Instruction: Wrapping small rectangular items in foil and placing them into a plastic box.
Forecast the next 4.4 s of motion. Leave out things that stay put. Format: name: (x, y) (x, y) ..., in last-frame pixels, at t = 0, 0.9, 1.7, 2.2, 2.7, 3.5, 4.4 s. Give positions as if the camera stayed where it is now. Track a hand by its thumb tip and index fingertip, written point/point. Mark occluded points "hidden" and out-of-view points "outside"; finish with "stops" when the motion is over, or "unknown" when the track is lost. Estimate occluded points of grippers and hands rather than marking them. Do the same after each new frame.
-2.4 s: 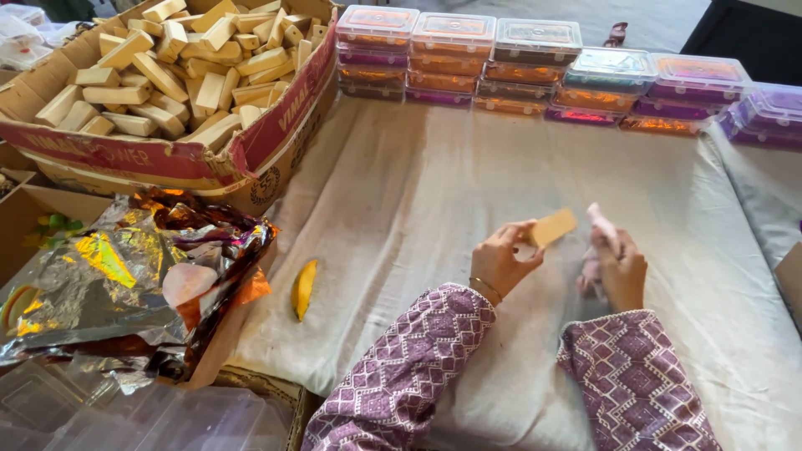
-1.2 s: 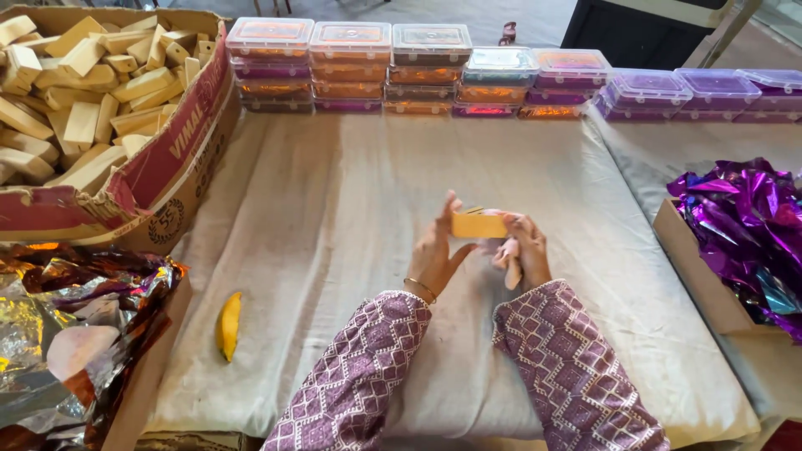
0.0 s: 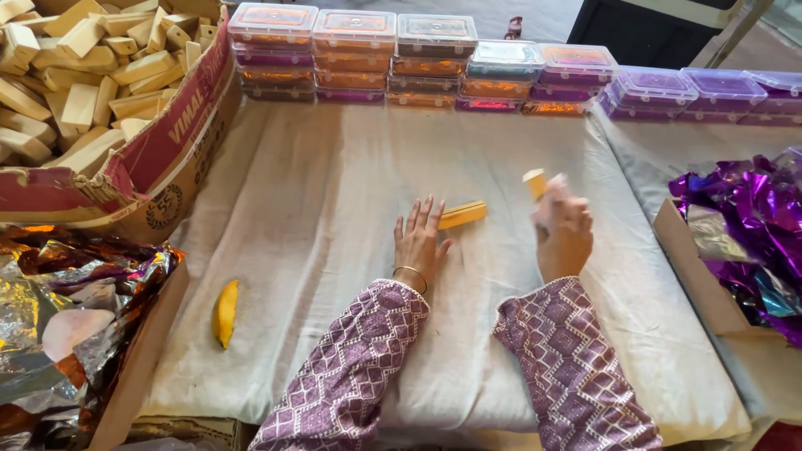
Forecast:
small rectangular wooden block: (460, 215) (463, 234) (479, 231) (457, 244) (477, 235) (464, 242) (478, 232)
small rectangular wooden block: (536, 185) (513, 212) stops
pale pink cloth: (551, 204) (491, 222) (457, 244) (475, 239) (459, 242) (486, 230) (458, 241)
left hand: (450, 242)/(442, 201) (447, 242)/(450, 221) (446, 250)/(441, 206) (455, 253)/(450, 214) stops
right hand: (541, 226)/(557, 195) (485, 229)/(485, 212) (453, 255)/(445, 238) (471, 249)/(463, 230) (459, 256)/(447, 235) (479, 244)/(474, 227) (458, 252)/(452, 236)

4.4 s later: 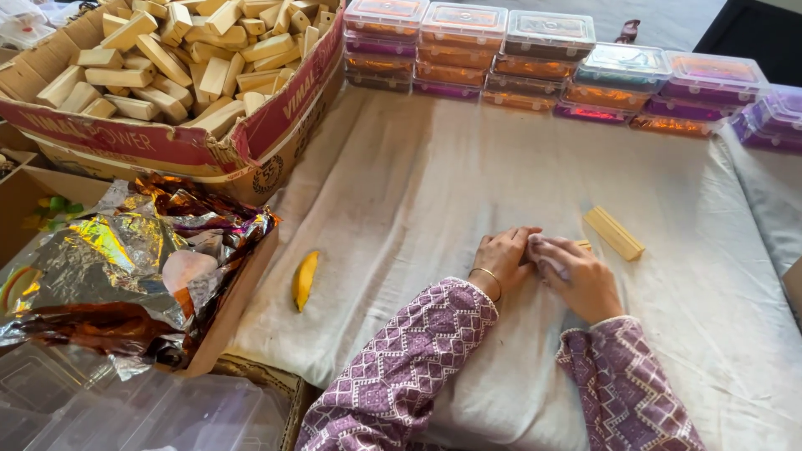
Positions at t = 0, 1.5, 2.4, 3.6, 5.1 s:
small rectangular wooden block: (570, 247) (540, 256) (550, 247) (539, 250) (549, 257)
pale pink cloth: (546, 253) (565, 253) (581, 246) (563, 249) (578, 255)
left hand: (535, 262)/(538, 229) (536, 262)/(527, 247) (529, 247)/(532, 231) (535, 260)/(536, 233) (541, 263)/(535, 249)
right hand: (544, 265)/(539, 247) (558, 263)/(553, 242) (566, 255)/(568, 236) (555, 258)/(556, 242) (566, 257)/(565, 244)

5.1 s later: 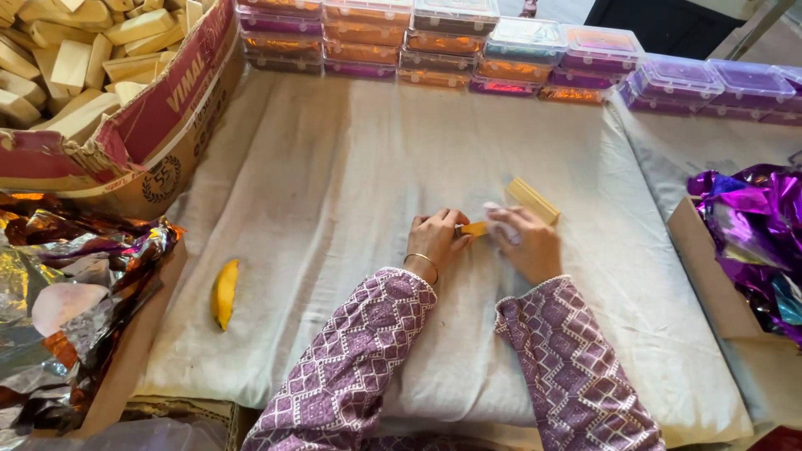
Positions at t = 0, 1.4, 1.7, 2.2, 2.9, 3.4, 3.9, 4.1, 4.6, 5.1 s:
small rectangular wooden block: (476, 229) (495, 213) (502, 214) (504, 212) (494, 215) (487, 213) (486, 213) (475, 222) stops
pale pink cloth: (501, 224) (478, 230) (481, 231) (486, 224) (479, 233) (475, 234) (477, 231) (497, 222) stops
left hand: (470, 236)/(463, 223) (458, 229)/(456, 206) (469, 239)/(458, 200) (470, 244)/(462, 199) (460, 235)/(459, 195) (467, 242)/(455, 194) (470, 241)/(458, 195) (465, 239)/(456, 195) (468, 234)/(454, 217) (463, 235)/(454, 214)
right hand: (491, 228)/(489, 215) (473, 238)/(470, 223) (479, 240)/(473, 222) (489, 239)/(481, 222) (486, 238)/(476, 219) (478, 239)/(466, 224) (476, 240)/(467, 223) (495, 230)/(486, 207) stops

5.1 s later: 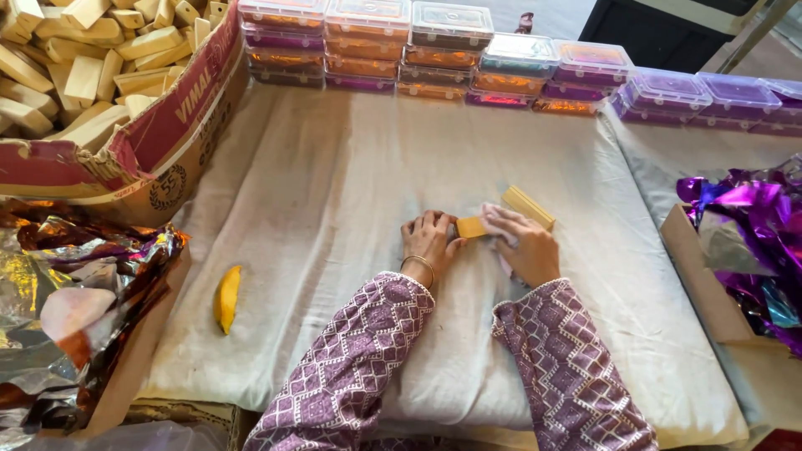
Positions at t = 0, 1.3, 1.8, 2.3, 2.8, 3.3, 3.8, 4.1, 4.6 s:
pale pink cloth: (497, 224) (504, 227) (500, 227) (492, 229) (493, 226) (502, 226) (478, 233) (497, 233) (504, 227)
right hand: (496, 238)/(490, 218) (500, 236)/(495, 213) (496, 238)/(489, 218) (489, 242)/(480, 216) (491, 237)/(485, 213) (499, 233)/(496, 213) (478, 249)/(472, 222) (492, 242)/(489, 220) (497, 236)/(492, 217)

